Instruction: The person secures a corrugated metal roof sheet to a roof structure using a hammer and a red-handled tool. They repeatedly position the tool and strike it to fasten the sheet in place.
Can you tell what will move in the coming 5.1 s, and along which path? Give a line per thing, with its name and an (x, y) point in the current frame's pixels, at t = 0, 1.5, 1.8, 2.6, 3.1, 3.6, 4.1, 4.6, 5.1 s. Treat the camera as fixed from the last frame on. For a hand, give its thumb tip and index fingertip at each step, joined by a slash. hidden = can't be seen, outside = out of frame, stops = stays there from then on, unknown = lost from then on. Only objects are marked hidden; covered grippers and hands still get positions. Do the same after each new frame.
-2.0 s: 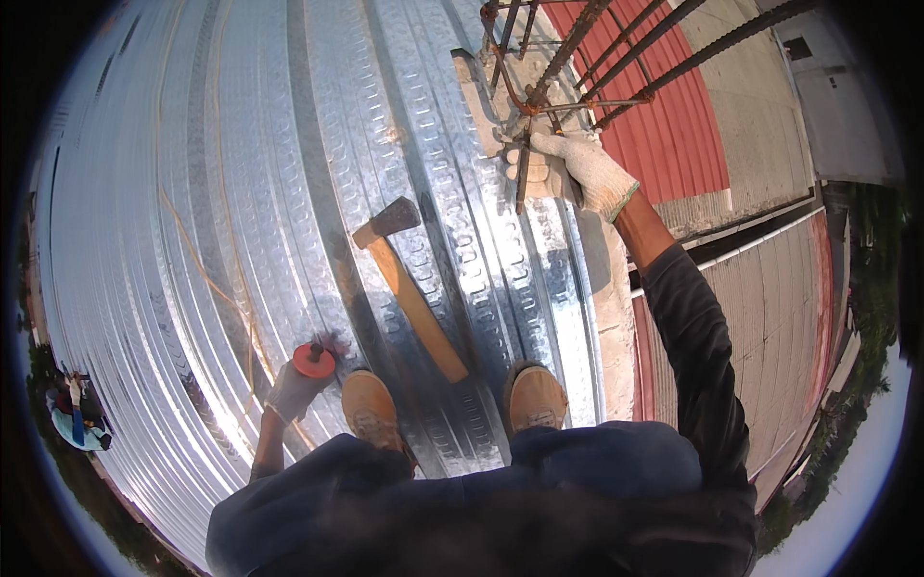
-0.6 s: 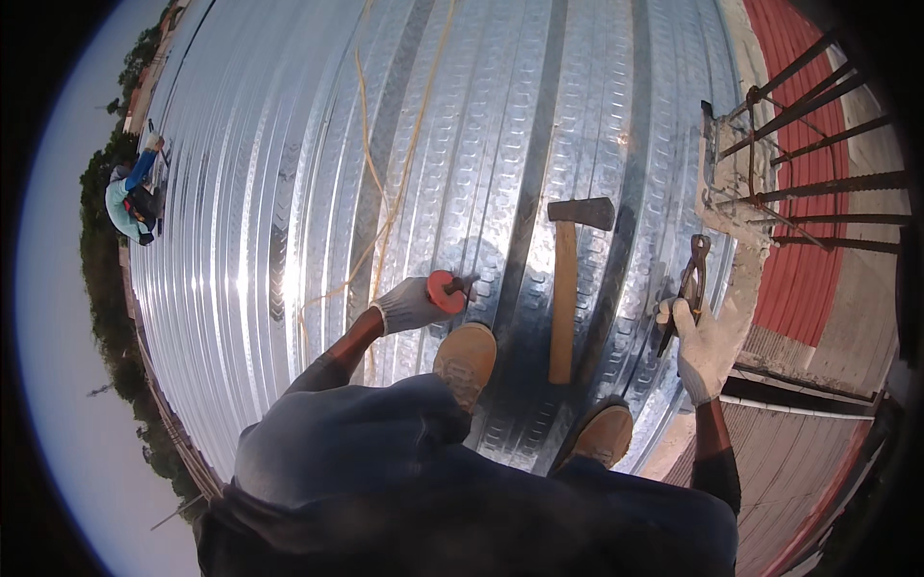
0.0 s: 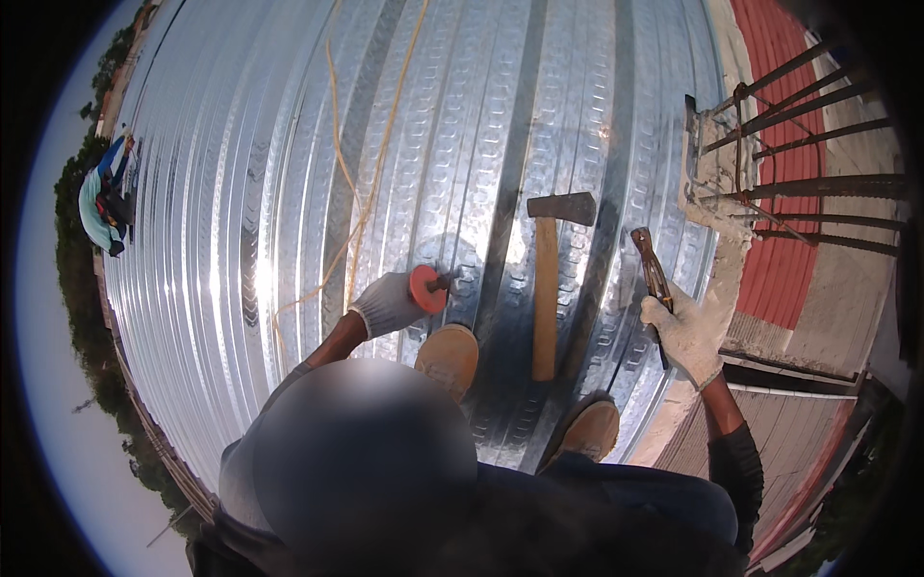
chisel with red hand guard: (426, 288) (470, 183) stops
dark metal pincers: (655, 286) (574, 93) (584, 102) (588, 108) (588, 113) (640, 105) (595, 116) (592, 109) (577, 102)
left hand: (435, 297)/(427, 288) (488, 187)/(486, 154) (485, 182)/(483, 152) (487, 178)/(485, 150) (485, 178)/(482, 151) (481, 167)/(477, 148) (480, 173)/(480, 154) (484, 178)/(481, 152) (489, 181)/(484, 149)
right hand: (646, 301)/(640, 293) (587, 106)/(583, 103) (592, 110)/(594, 108) (595, 113)/(597, 110) (604, 111)/(613, 108) (634, 113)/(659, 123) (604, 133)/(621, 141) (600, 107)/(608, 103) (575, 101)/(600, 107)

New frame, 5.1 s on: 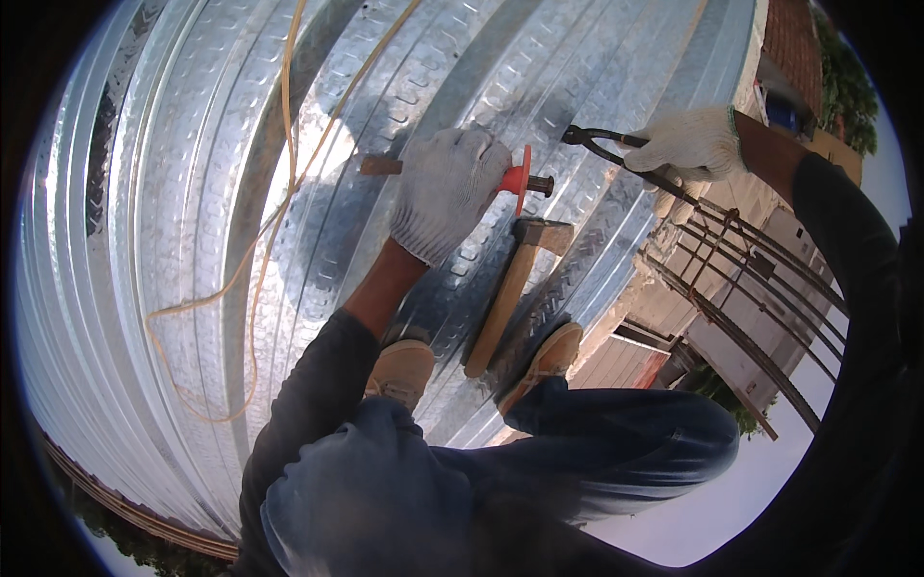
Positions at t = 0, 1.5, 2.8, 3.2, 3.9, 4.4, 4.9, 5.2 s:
chisel with red hand guard: (465, 176) (457, 185) outside outside stops
dark metal pincers: (621, 151) (598, 170) (583, 186) (567, 200) (563, 197) (556, 208) (579, 203) (590, 181)
left hand: (487, 185)/(503, 149) (473, 195)/(487, 163) outside outside outside stops
right hand: (628, 160)/(635, 167) (592, 186)/(606, 206) (588, 242)/(586, 236) (569, 258)/(570, 244) (559, 210)/(560, 231) (552, 228)/(551, 235) (583, 219)/(568, 221) (594, 174)/(587, 197)

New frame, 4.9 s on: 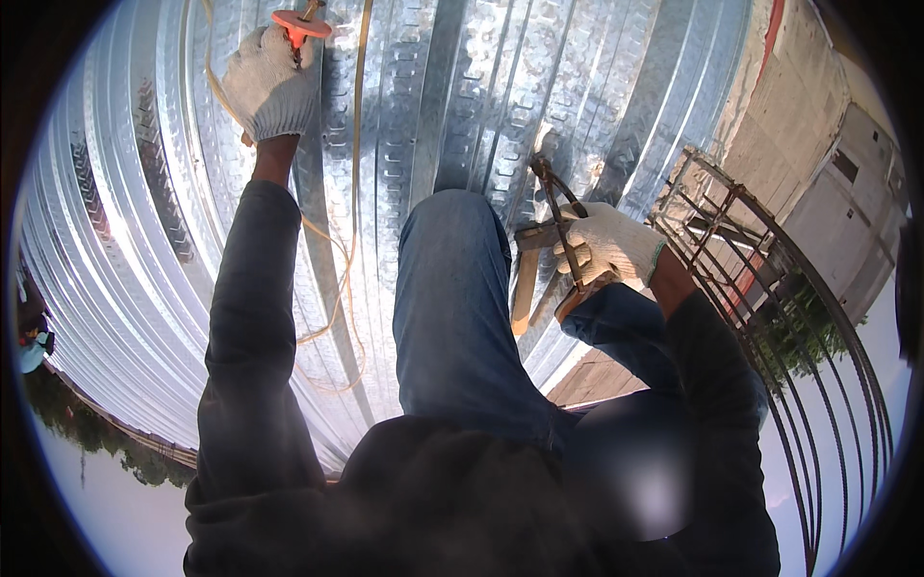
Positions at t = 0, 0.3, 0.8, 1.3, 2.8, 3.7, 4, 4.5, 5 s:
chisel with red hand guard: (289, 61) (288, 55) (282, 68) (287, 63) (292, 59) (282, 44) stops
dark metal pincers: (563, 213) (564, 201) (555, 208) (546, 219) (561, 202) (577, 214) (678, 317) (660, 231) (635, 245)
right hand: (564, 232)/(557, 229) (564, 197)/(566, 213) (538, 217)/(541, 236) (536, 227)/(535, 248) (548, 228)/(560, 224) (596, 244)/(607, 240) (666, 336)/(669, 354) (666, 223)/(655, 218) (615, 250)/(607, 255)

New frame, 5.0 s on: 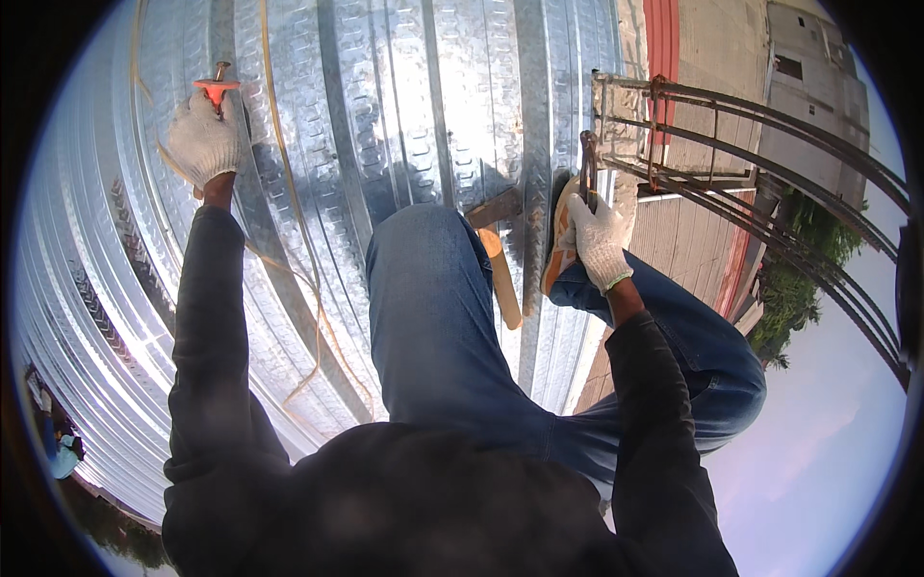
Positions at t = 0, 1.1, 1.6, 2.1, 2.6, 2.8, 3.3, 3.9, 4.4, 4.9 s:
chisel with red hand guard: (212, 113) (194, 100) (254, 82) (523, 263) (532, 257) (541, 247) hidden hidden (548, 229) (581, 318)
dark metal pincers: (589, 185) (502, 247) (614, 348) (563, 385) (570, 390) (588, 399) (531, 390) (498, 392) (597, 439) (597, 439)
wooden-handled hatchet hammer: (500, 261) (492, 251) (489, 266) (566, 360) (552, 360) (553, 357) (537, 385) (498, 390) (495, 384) (520, 399)
left hand: (228, 94)/(205, 101) (210, 92)/(187, 95) (273, 80)/(272, 52) (531, 269)/(532, 261) (530, 266)/(533, 244) (537, 256)/(539, 236) (528, 261)/(531, 243) (532, 244)/(536, 226) (543, 237)/(549, 221) (581, 327)/(580, 314)
right hand: (570, 197)/(567, 208) (475, 260)/(497, 234) (473, 279)/(476, 265) (553, 380)/(560, 360) (547, 363)/(550, 352) (548, 364)/(550, 349) (529, 393)/(532, 377) (488, 405)/(489, 397) (493, 390)/(500, 378) (519, 400)/(522, 392)

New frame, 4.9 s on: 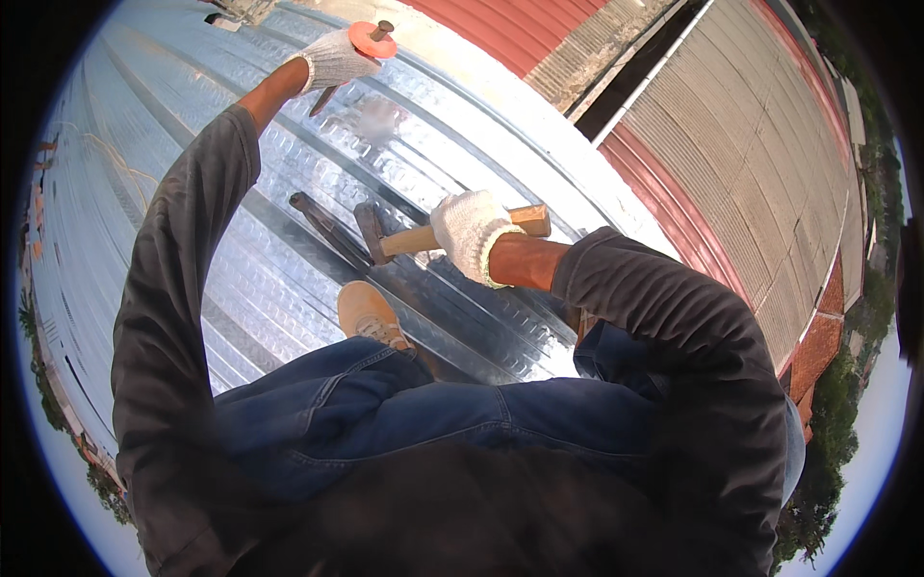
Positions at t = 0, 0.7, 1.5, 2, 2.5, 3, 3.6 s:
chisel with red hand guard: (354, 61) (426, 101) (605, 114) (590, 118) (584, 119) stops
wooden-handled hatchet hammer: (437, 237) (479, 266) (656, 222) (680, 195) (684, 129) (677, 115) (676, 117)
left hand: (376, 66)/(366, 62) (459, 77)/(447, 90) (640, 118)/(628, 116) (629, 118)/(618, 118) (625, 112)/(612, 117) stops
right hand: (463, 247)/(460, 231) (515, 266)/(504, 254) (640, 241)/(638, 241) (665, 209)/(669, 204) (680, 126)/(685, 126) (667, 124)/(670, 120) (663, 111)/(670, 104)

